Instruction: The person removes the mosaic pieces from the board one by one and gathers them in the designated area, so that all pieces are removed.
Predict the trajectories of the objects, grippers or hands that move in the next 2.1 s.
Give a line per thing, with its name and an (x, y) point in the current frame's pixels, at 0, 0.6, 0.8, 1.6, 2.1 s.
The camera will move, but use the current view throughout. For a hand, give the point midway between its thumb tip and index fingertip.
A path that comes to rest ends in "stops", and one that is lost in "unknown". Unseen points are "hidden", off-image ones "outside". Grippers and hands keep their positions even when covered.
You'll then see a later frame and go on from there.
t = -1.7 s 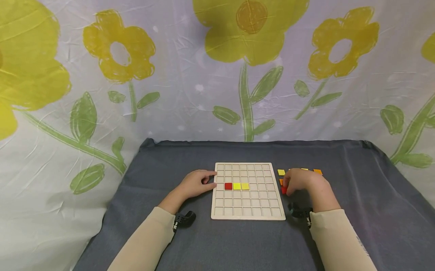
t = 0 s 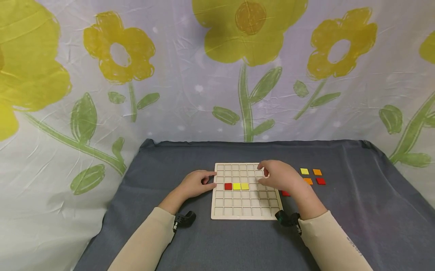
right hand: (252, 176) (244, 189) (245, 189) (240, 185) (250, 184)

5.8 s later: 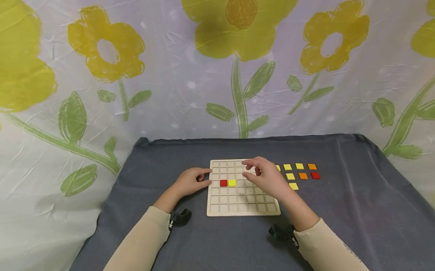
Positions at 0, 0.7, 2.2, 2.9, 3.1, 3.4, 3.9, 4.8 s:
yellow square mosaic tile: (232, 183) (232, 183) (232, 182) (245, 169) (251, 165) (262, 159) (281, 153) (304, 162)
right hand: (236, 169) (228, 183) (230, 181) (242, 169) (248, 166) (259, 161) (278, 154) (299, 163)

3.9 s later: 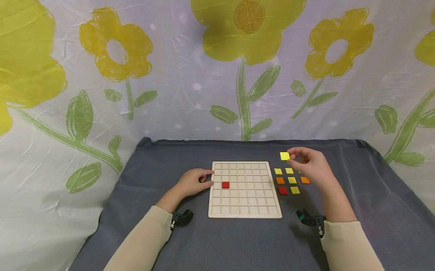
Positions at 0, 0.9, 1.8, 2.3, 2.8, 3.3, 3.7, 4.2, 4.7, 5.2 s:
yellow square mosaic tile: (285, 156) (307, 166) (310, 189) stops
right hand: (281, 157) (301, 166) (305, 187) (305, 185) (296, 171) (284, 164) (275, 158) (250, 164) (227, 176) (223, 185)

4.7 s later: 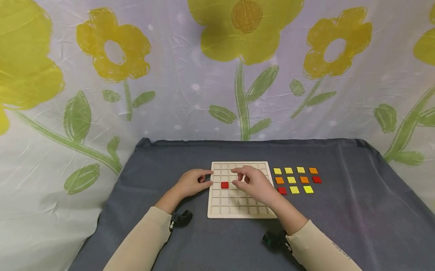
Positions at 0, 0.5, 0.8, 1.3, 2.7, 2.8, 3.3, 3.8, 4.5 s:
right hand: (226, 177) (222, 185) (222, 184) (220, 184) (220, 187) stops

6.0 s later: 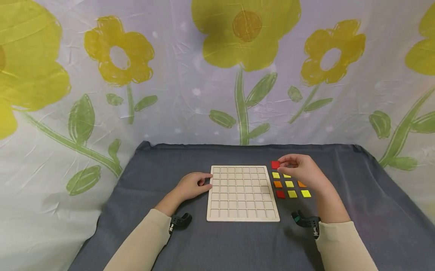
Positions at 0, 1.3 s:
red square mosaic tile: (275, 165) (315, 180)
right hand: (272, 166) (310, 180)

